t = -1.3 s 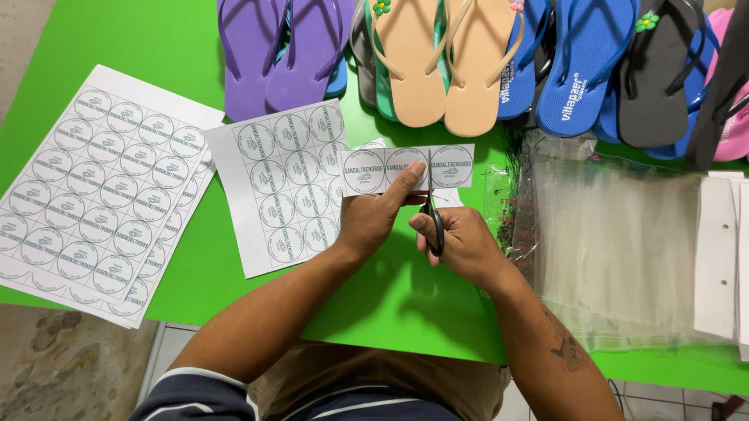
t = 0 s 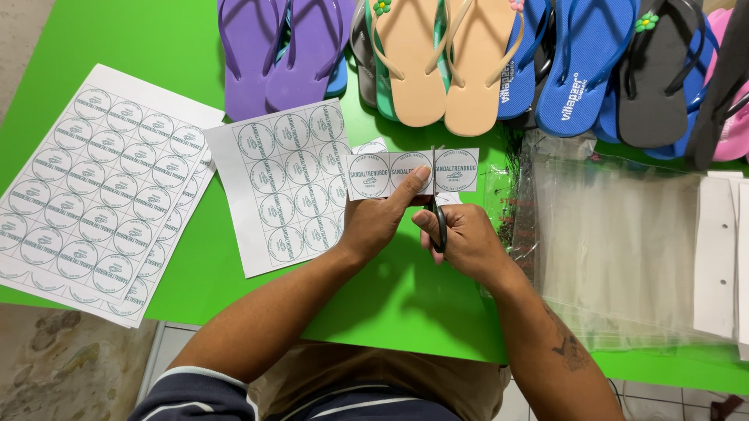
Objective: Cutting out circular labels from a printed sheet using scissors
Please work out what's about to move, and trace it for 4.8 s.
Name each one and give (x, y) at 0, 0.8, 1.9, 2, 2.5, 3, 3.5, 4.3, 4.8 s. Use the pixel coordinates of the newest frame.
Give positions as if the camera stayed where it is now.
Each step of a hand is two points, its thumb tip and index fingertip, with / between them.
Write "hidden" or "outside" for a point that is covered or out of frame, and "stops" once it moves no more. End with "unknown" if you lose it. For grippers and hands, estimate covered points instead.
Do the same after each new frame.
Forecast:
black-handled scissors: (435, 206) (434, 206) (530, 179) (529, 179) (520, 181) (488, 173) (442, 126) (412, 135) (441, 132)
printed label strip: (413, 173) (410, 173) (392, 176) (390, 176) (306, 133) (345, 133) (336, 123) (345, 127) (321, 120)
single square-cut label: hidden hidden (449, 165) (451, 165) (439, 172) (407, 183) (377, 159) (365, 153) (365, 153)
left hand: (426, 173)/(411, 162) (434, 176)/(419, 173) (430, 175)/(413, 179) (428, 168)/(413, 173) (336, 107)/(368, 124) (350, 116)/(357, 134) (334, 138)/(344, 137) (343, 141)/(353, 146) (333, 104)/(358, 117)
right hand: (413, 208)/(424, 248) (410, 210)/(425, 250) (465, 175)/(493, 158) (467, 173)/(495, 159) (460, 176)/(488, 162) (434, 179)/(459, 161) (404, 153)/(424, 132) (393, 160)/(405, 139) (405, 148)/(430, 130)

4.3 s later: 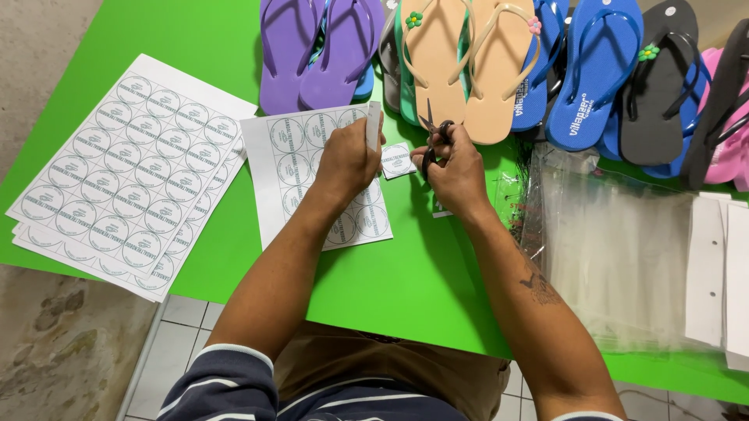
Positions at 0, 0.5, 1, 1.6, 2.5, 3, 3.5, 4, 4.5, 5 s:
black-handled scissors: (434, 138) (465, 136) (514, 187) (552, 188) (449, 215) stops
printed label strip: (373, 126) (357, 117) (421, 171) (461, 166) (445, 145) (452, 153) stops
left hand: (371, 139)/(379, 145) (371, 103)/(389, 118) (447, 176)/(474, 152) (452, 164)/(446, 164) (435, 144)/(430, 150) (442, 152)/(435, 160) stops
right hand: (415, 161)/(427, 142) (431, 147)/(454, 134) (467, 185)/(483, 178) (494, 178)/(523, 174) (443, 216)/(432, 247) (443, 214)/(438, 249) stops

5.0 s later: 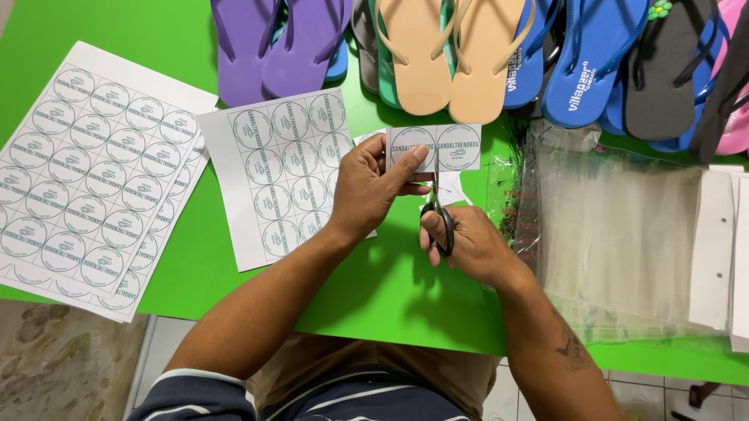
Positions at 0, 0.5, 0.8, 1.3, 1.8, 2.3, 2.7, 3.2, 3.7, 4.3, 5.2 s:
printed label strip: (433, 149) (432, 146) (430, 145) (429, 144) (426, 151) (433, 157) (431, 156) (430, 156) (427, 159) (432, 165) (430, 166)

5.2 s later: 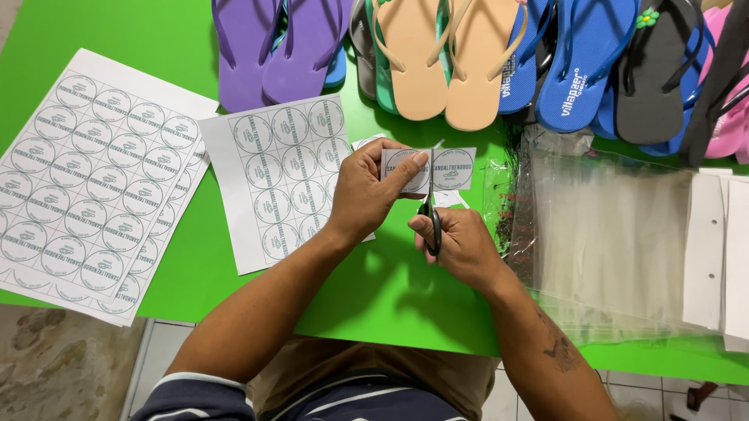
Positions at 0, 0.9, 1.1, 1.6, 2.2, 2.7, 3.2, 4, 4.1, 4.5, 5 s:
black-handled scissors: (431, 206) (431, 206) (430, 205) (427, 205) (424, 207) (483, 191) (538, 188) (552, 190) (553, 190) (536, 188) (527, 189)
printed label strip: (427, 170) (428, 177) (430, 177) (427, 178) (419, 176) (387, 151) (384, 156) (410, 201) (411, 201) (410, 198) (396, 185)
single square-cut label: hidden hidden hidden hidden hidden (418, 142) (456, 165) (451, 168) stops
left hand: (423, 157)/(419, 159) (418, 157)/(412, 158) (425, 171)/(414, 161) (421, 171)/(410, 162) (420, 170)/(405, 155) (402, 146)/(379, 123) (380, 147)/(401, 129) (438, 180)/(429, 179) (438, 181)/(429, 180) (434, 180)/(424, 178) (421, 158)/(414, 155)
right hand: (410, 212)/(417, 245) (411, 212)/(419, 246) (410, 211)/(418, 246) (408, 212)/(417, 247) (401, 218)/(418, 253) (433, 191)/(442, 193) (470, 174)/(499, 164) (494, 166)/(512, 162) (493, 166)/(512, 163) (472, 172)/(501, 164) (465, 175)/(495, 165)

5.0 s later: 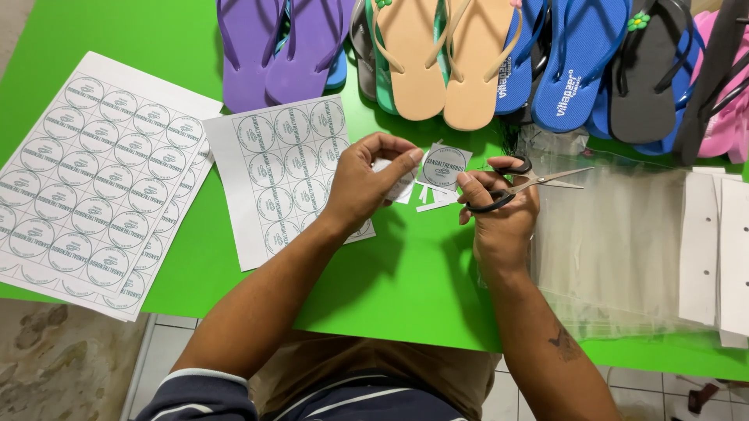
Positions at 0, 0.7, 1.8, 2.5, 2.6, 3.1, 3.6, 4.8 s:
black-handled scissors: (523, 185) (493, 182) (411, 116) (423, 122) (446, 120) (503, 180) stops
printed label strip: (396, 181) (338, 134) (347, 145) (351, 149) (349, 147) (408, 166) (433, 172) (439, 169)
single square-cut label: (445, 166) (418, 183) (371, 150) stops
left hand: (420, 154)/(412, 152) (334, 98)/(324, 98) (341, 111)/(334, 106) (348, 119)/(341, 114) (344, 112)/(337, 109) (412, 170)/(387, 116) (433, 188)/(415, 127) (441, 181)/(431, 181)
right hand: (463, 172)/(492, 162) (441, 184)/(469, 169) (392, 143)/(404, 123) (397, 137)/(424, 120) (409, 132)/(438, 120) (459, 167)/(487, 161) (451, 177)/(482, 163) (455, 179)/(487, 172)

